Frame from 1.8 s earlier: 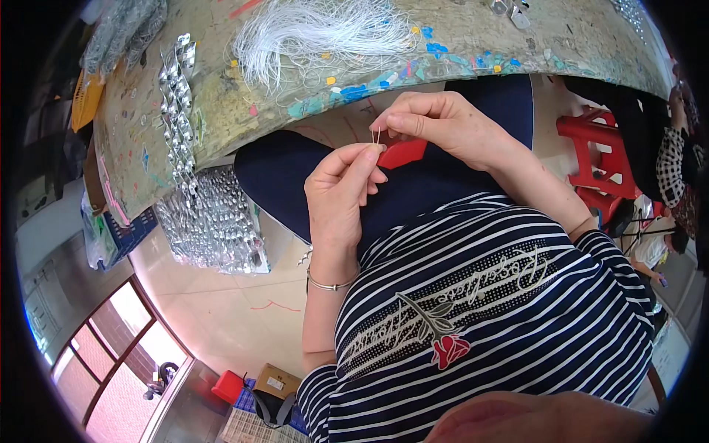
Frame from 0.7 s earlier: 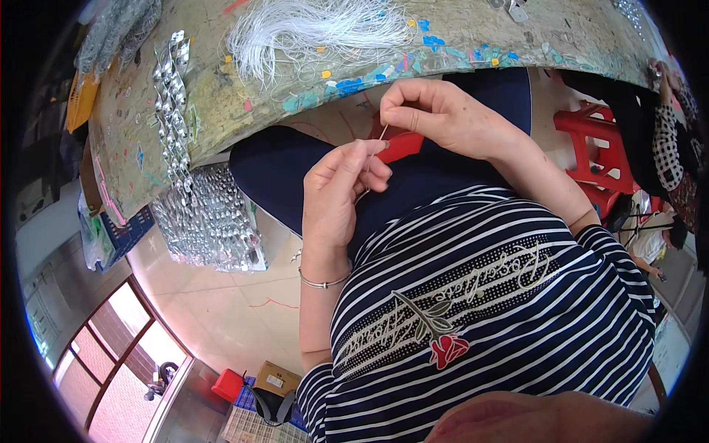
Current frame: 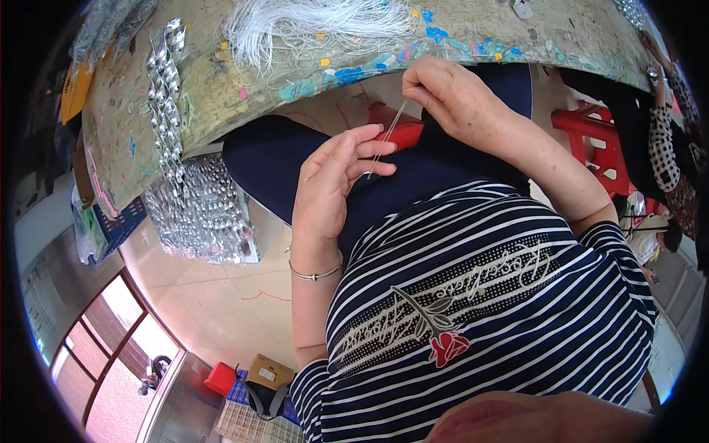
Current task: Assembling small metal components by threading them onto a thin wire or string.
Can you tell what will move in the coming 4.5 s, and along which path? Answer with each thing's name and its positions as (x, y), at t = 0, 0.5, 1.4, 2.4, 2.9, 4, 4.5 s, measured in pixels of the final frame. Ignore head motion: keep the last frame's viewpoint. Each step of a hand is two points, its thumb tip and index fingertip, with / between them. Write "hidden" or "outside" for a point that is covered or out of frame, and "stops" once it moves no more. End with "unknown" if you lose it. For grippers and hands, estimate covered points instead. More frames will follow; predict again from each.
twisted silver metal strip: (367, 177) (294, 245) (298, 241) (296, 243) (300, 239) stops
thin white string: (390, 131) (396, 126) (371, 118) (361, 127) (370, 128) (362, 128) (368, 133)
left hand: (349, 135)/(377, 129) (378, 153)/(376, 141) (368, 141)/(367, 131) (363, 137)/(366, 131) (370, 141)/(371, 139) (362, 143)/(359, 140) (370, 145)/(365, 139)
right hand: (411, 93)/(413, 86) (419, 101)/(422, 94) (398, 110)/(390, 120) (380, 144)/(375, 136) (380, 125)/(384, 126) (391, 126)/(383, 116) (388, 138)/(384, 130)

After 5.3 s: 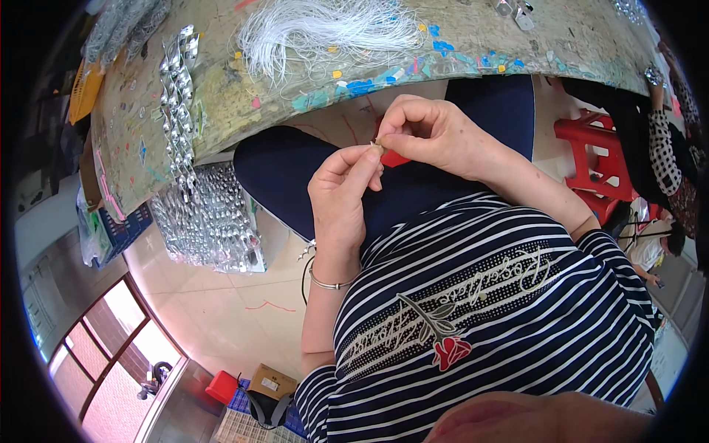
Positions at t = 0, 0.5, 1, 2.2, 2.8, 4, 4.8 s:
thin white string: (377, 145) (377, 147) (378, 149) hidden (376, 151) (384, 165) (410, 169)
left hand: (373, 154)/(377, 148) (374, 160)/(372, 156) (376, 158)/(374, 152) (377, 160)/(376, 153) (372, 161)/(371, 158) (376, 170)/(381, 169) (385, 188)/(387, 188)
right hand: (387, 142)/(386, 144) (381, 154)/(385, 148) (382, 144)/(383, 146) (384, 144)/(385, 146) (384, 146)/(387, 149) (394, 167)/(392, 162) (441, 155)/(440, 153)

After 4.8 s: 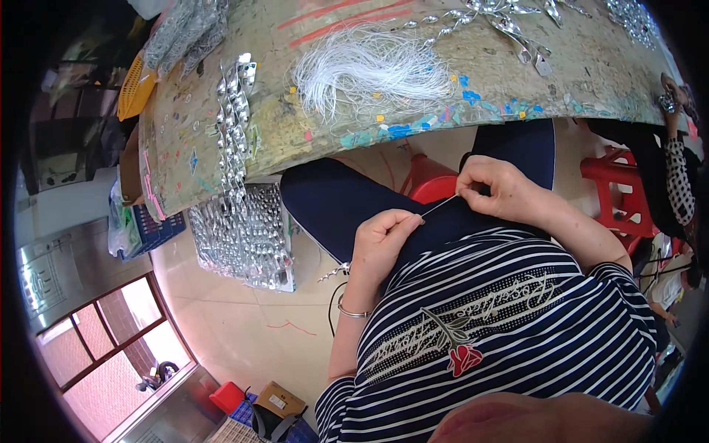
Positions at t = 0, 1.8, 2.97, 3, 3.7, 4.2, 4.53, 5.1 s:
twisted silver metal strip: (339, 269) (342, 268) (343, 264) (343, 264) (345, 264) (344, 265) (343, 266) (385, 230)
thin white string: (439, 206) (429, 196) (421, 191) (421, 191) (427, 199) (431, 205) (429, 200) (427, 187)
left hand: (416, 221)/(418, 222) (407, 209)/(412, 208) (415, 202)/(416, 195) (414, 202)/(415, 195) (423, 207)/(424, 204) (426, 212)/(427, 208) (421, 215)/(423, 209) (390, 231)/(393, 217)
right hand: (467, 195)/(465, 192) (444, 182)/(449, 194) (433, 185)/(429, 192) (433, 184)/(427, 191) (431, 198)/(438, 194) (432, 198)/(434, 206) (431, 188)/(434, 195) (449, 151)/(444, 160)

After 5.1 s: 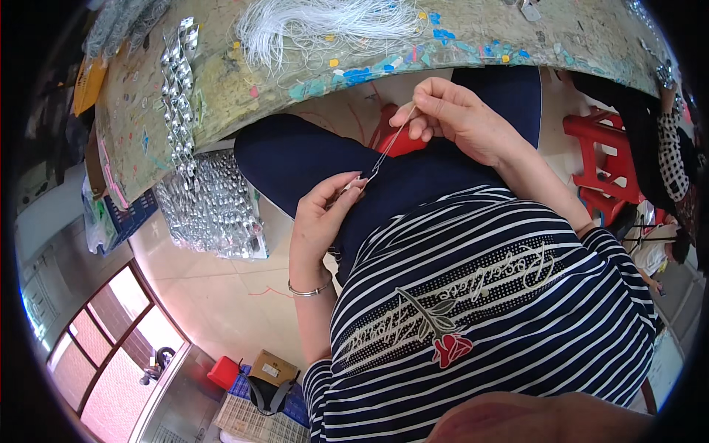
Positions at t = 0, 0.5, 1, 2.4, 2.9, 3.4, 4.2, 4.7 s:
twisted silver metal strip: (350, 188) (353, 181) (344, 178) (150, 106) (165, 71) (175, 91) stops
left hand: (354, 191)/(357, 174) (351, 189)/(351, 185) (338, 188)/(339, 183) (145, 102)/(138, 95) (154, 65)/(147, 65) (161, 52)/(156, 55) (303, 150)/(301, 140) (333, 186)/(332, 177)
right hand: (418, 96)/(413, 107) (414, 99)/(408, 111) (411, 105)/(401, 114) (421, 114)/(414, 119) (438, 121)/(430, 126) (451, 130)/(444, 133) (460, 124)/(454, 127) (433, 113)/(428, 117)

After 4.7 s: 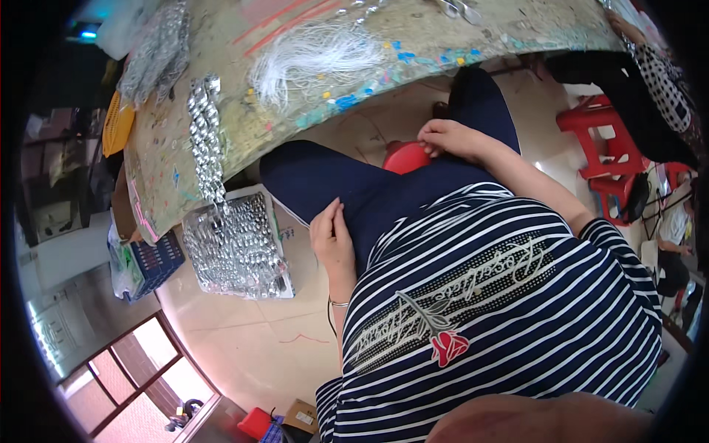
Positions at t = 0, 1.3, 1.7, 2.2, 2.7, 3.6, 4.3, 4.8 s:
twisted silver metal strip: outside outside outside outside outside outside outside (364, 5)
left hand: (340, 211)/(338, 202) (338, 224)/(337, 216) (333, 230)/(331, 218) (344, 226)/(343, 215) (353, 235)/(354, 223) (360, 215)/(362, 204) (359, 180)/(364, 170) (351, 154)/(356, 143)
right hand: (421, 136)/(419, 141) (398, 143)/(395, 148) (394, 146)/(390, 150) (393, 140)/(389, 135) (372, 136)/(369, 133) (430, 144)/(432, 143) outside outside

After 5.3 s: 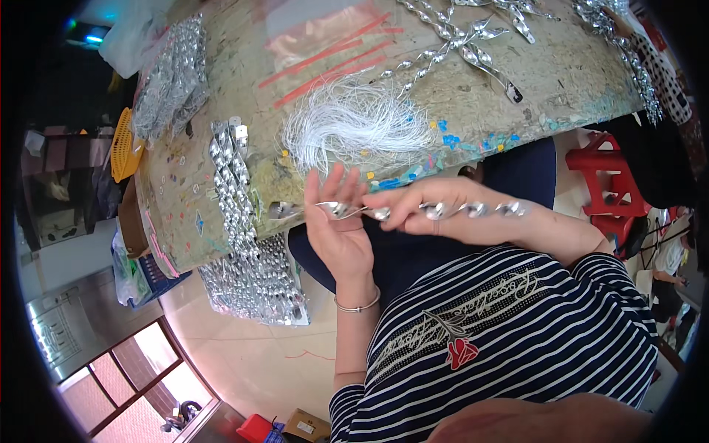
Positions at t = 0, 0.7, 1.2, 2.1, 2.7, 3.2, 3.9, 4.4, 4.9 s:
twisted silver metal strip: (393, 212) (298, 252) (307, 251) (319, 254) (344, 235) (349, 234) (349, 237) (351, 240) (355, 238)
thin white string: hidden hidden hidden (329, 143) (352, 200) (354, 200) (356, 207) (358, 211) (359, 203)
left hand: (305, 206)/(314, 172) (299, 232)/(294, 212) (304, 246)/(312, 230) (311, 247)/(322, 228) (369, 234)/(342, 201) (371, 235)/(346, 204) (373, 240)/(345, 206) (373, 241)/(347, 208) (376, 242)/(353, 209)
right hand: (409, 229)/(394, 228) (352, 181)/(342, 174) (314, 197)/(314, 189) (333, 140)/(335, 143) (368, 199)/(362, 195) (370, 203)/(366, 199) (369, 208)/(365, 204) (371, 212)/(367, 210) (369, 205)/(363, 201)

